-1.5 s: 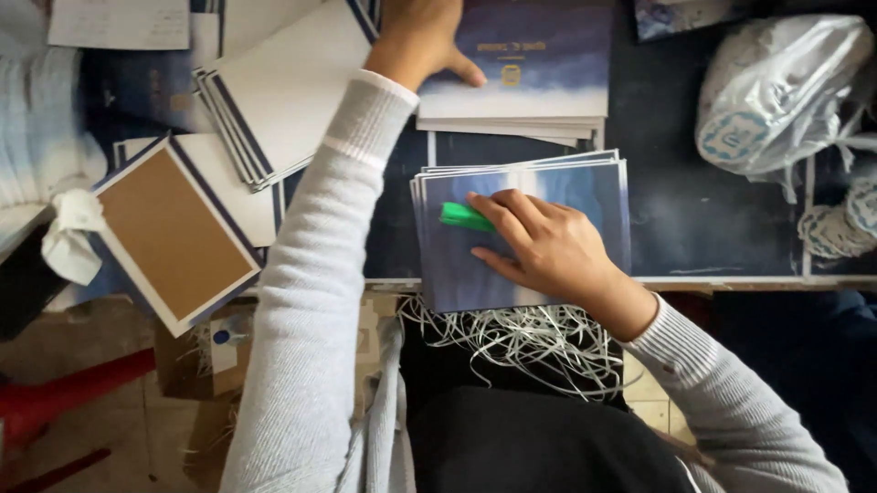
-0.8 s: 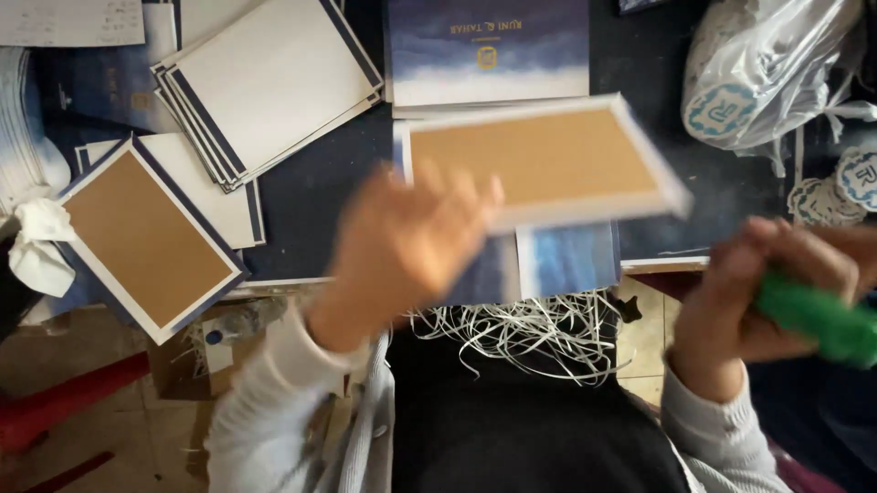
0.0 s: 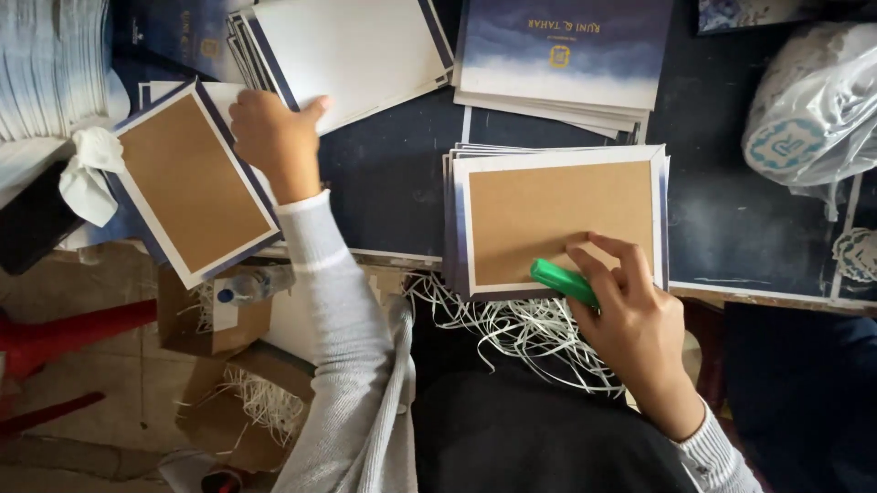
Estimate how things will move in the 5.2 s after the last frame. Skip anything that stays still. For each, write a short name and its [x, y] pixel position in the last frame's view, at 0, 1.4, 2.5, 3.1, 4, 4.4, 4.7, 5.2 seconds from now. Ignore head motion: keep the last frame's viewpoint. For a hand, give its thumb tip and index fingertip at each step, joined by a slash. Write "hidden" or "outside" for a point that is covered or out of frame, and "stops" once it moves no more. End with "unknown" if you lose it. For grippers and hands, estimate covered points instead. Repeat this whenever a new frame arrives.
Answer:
green plastic creasing tool: [565, 282] [787, 337] [752, 351] [848, 337] [727, 324] [680, 253] [671, 248] [671, 242]
blue invitation cover board with brown back: [559, 223] [512, 243] [512, 243] [512, 243] [512, 243] hidden hidden hidden
blue and white gatefold invitation insert: [351, 58] [612, 355] [571, 254] [683, 211] [626, 205] [635, 139] [624, 131] [621, 131]
left hand: [322, 101]/[267, 106] [526, 292]/[526, 299] [545, 297]/[565, 303] [354, 246]/[451, 129] [488, 259]/[460, 277] [466, 215]/[450, 247] [468, 210]/[454, 237] [471, 211]/[452, 237]
right hand: [571, 280]/[574, 255] [658, 366]/[669, 349] [686, 386]/[680, 313] [741, 307]/[836, 287] [666, 283]/[720, 248] [644, 230]/[674, 197] [639, 229]/[664, 197] [639, 226]/[662, 194]

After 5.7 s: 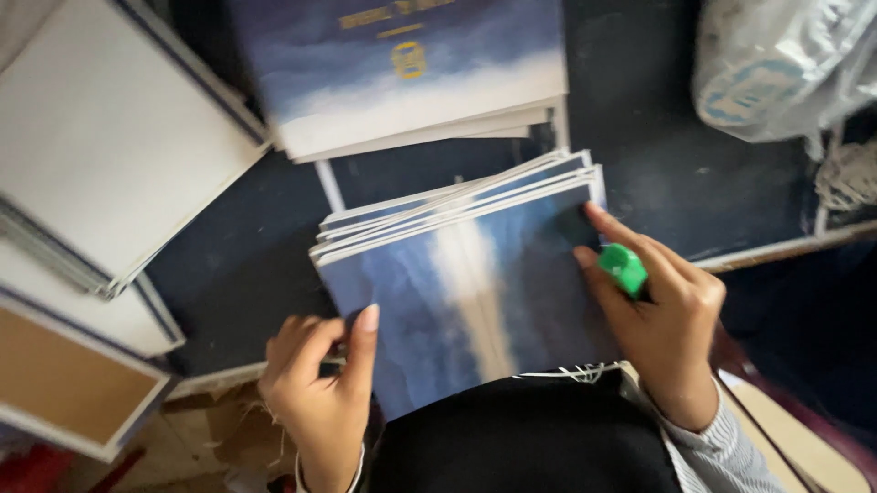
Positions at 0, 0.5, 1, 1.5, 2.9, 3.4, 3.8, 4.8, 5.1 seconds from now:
green plastic creasing tool: [622, 268] [640, 253] [631, 252] [617, 254] [592, 241] [699, 260] [674, 247] [647, 283] [641, 252]
blue and white gatefold invitation insert: [473, 299] [481, 298] [481, 301] [477, 303] [474, 298] [486, 295] [473, 285] [469, 286] [472, 276]
left hand: [369, 309]/[358, 342] [365, 307]/[344, 360] [377, 302]/[346, 354] [380, 299]/[352, 350] [381, 300]/[359, 336] [375, 295]/[354, 334] [414, 330]/[343, 315] [411, 327]/[345, 314] [415, 322]/[335, 318]
right hand: [582, 249]/[596, 215] [589, 235]/[606, 203] [590, 235]/[597, 201] [589, 241]/[593, 206] [584, 249]/[585, 197] [631, 279]/[622, 237] [595, 280]/[620, 271] [590, 321]/[621, 321] [639, 297]/[660, 255]

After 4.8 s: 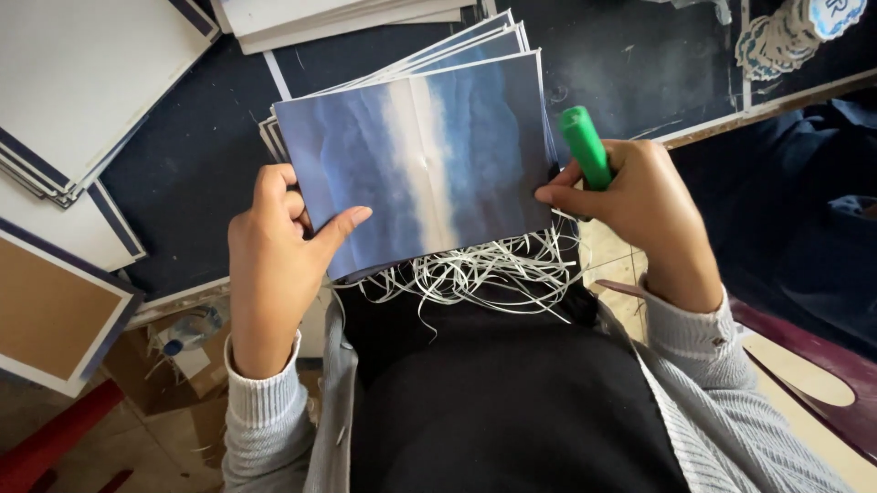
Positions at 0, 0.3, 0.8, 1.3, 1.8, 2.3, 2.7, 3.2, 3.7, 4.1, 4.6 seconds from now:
green plastic creasing tool: [585, 148] [569, 102] [508, 28] [319, 230] [329, 285] [472, 185] [610, 53] [472, 105] [332, 132] [464, 31] outside
blue and white gatefold invitation insert: [418, 164] [423, 162] [425, 164] [398, 169] [397, 177] [405, 174] [394, 178] [394, 185] [419, 173] [429, 163] [422, 157]
left hand: [367, 214]/[298, 195] [372, 215]/[290, 203] [370, 217]/[291, 229] [374, 287]/[375, 261] [206, 278]/[199, 240] [383, 256]/[321, 198] [319, 266]/[285, 248] [337, 257]/[294, 241] [350, 245]/[284, 222] [370, 242]/[343, 188] [395, 232]/[347, 176]
right hand: [539, 197]/[568, 192] [574, 147]/[587, 104] [543, 36]/[523, 15] [365, 205]/[300, 206] [394, 265]/[321, 274] [455, 239]/[490, 134] [596, 125]/[618, 46] [494, 170]/[505, 64] [389, 177]/[326, 125] [494, 112]/[472, 65] [775, 72]/outside

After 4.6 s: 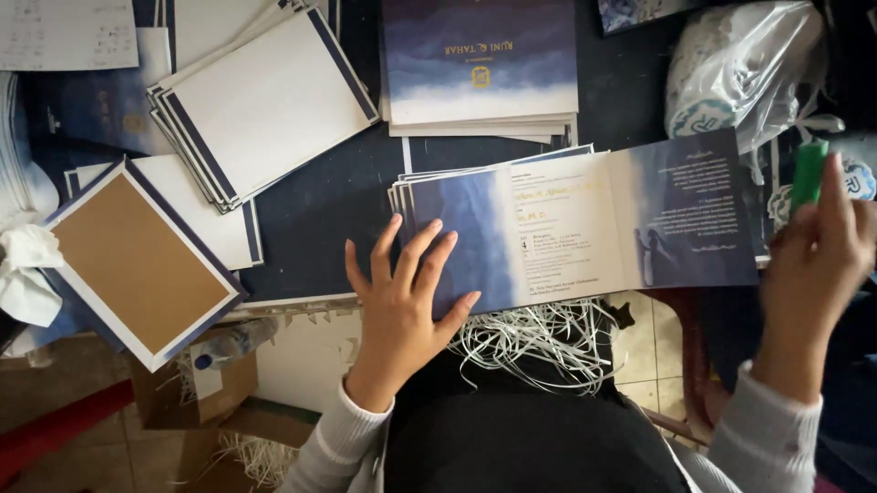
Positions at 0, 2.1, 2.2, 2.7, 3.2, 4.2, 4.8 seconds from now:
green plastic creasing tool: [809, 178] [608, 12] [596, 192] [548, 301] [557, 287] [385, 315] hidden
blue and white gatefold invitation insert: [528, 233] [487, 308] stops
blue invitation cover board with brown back: [480, 55] [471, 5] [525, 136] [505, 218] [507, 215] [535, 222] [473, 187]
blue and white gatefold invitation insert: [267, 103] [267, 103] [267, 103] [225, 90] [208, 92] [331, 111] hidden
left hand: [477, 289]/[454, 237] [425, 176]/[426, 141] [314, 151]/[316, 129] [230, 126]/[132, 124] [160, 119]/[132, 144] [291, 201]/[301, 230] [355, 152]/[336, 118]
right hand: [799, 229]/[799, 164] [622, 4]/[684, 28] [628, 124]/[669, 167] [553, 303]/[554, 266] [558, 292]/[555, 259] [403, 250]/[381, 238] unknown

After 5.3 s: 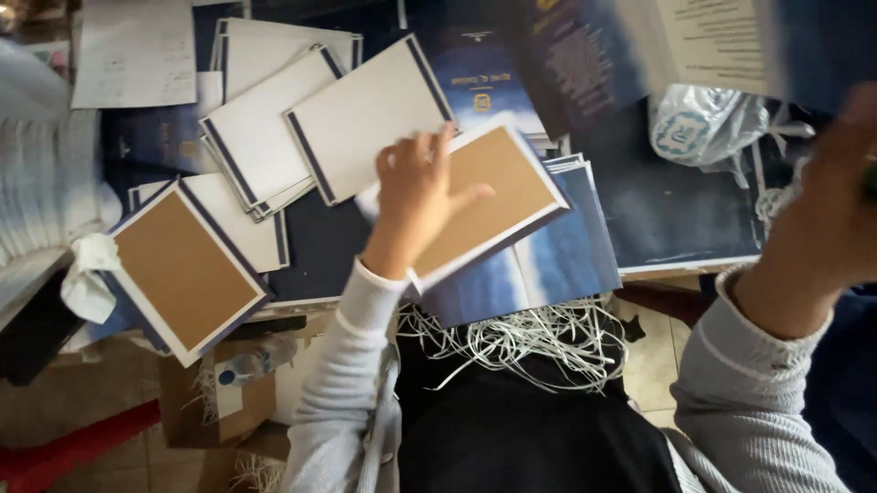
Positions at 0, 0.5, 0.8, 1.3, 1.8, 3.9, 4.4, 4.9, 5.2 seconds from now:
green plastic creasing tool: hidden [874, 333] [504, 290] [526, 301] [577, 277] hidden hidden [679, 288] [629, 237]
blue invitation cover board with brown back: [480, 203] [528, 245] [493, 243] stops
blue and white gatefold invitation insert: hidden [792, 85] [596, 145] [615, 219] [608, 223] hidden [559, 231] [534, 250] [516, 217]
left hand: [486, 192]/[449, 128] [539, 201]/[537, 150] [471, 234]/[518, 227] [459, 286]/[456, 267] [534, 348]/[544, 286] [546, 291]/[523, 240] [457, 279]/[455, 277] [443, 263]/[434, 270] [424, 250]/[414, 276]

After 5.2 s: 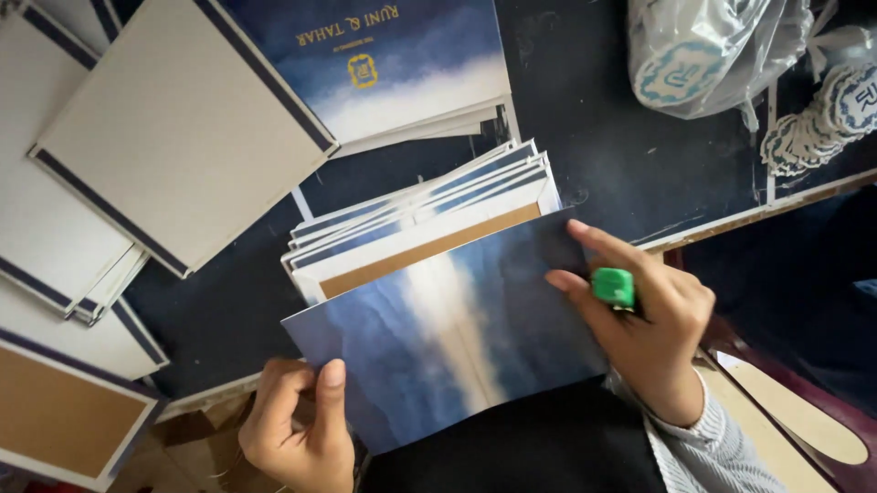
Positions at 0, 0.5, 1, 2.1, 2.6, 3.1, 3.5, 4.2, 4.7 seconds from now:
green plastic creasing tool: [612, 288] [580, 261] [578, 257] [589, 244] [588, 236] [637, 271] [608, 273] [511, 103] [305, 288]
blue and white gatefold invitation insert: [452, 329] [443, 305] [444, 299] [450, 300] [444, 299] [442, 295] [435, 292] [445, 295] [456, 301]
left hand: [335, 363]/[334, 389] [331, 332]/[332, 356] [334, 327]/[332, 352] [336, 310]/[324, 353] [340, 302]/[332, 337] [334, 299]/[330, 338] [334, 296]/[330, 335] [355, 328]/[326, 376] [406, 381]/[355, 388]
right hand: [551, 276]/[586, 230] [533, 250]/[554, 208] [532, 248]/[552, 206] [542, 225]/[562, 198] [552, 243]/[562, 186] [569, 300]/[581, 293] [560, 304]/[591, 299] [547, 112]/[523, 109] [351, 284]/[295, 288]

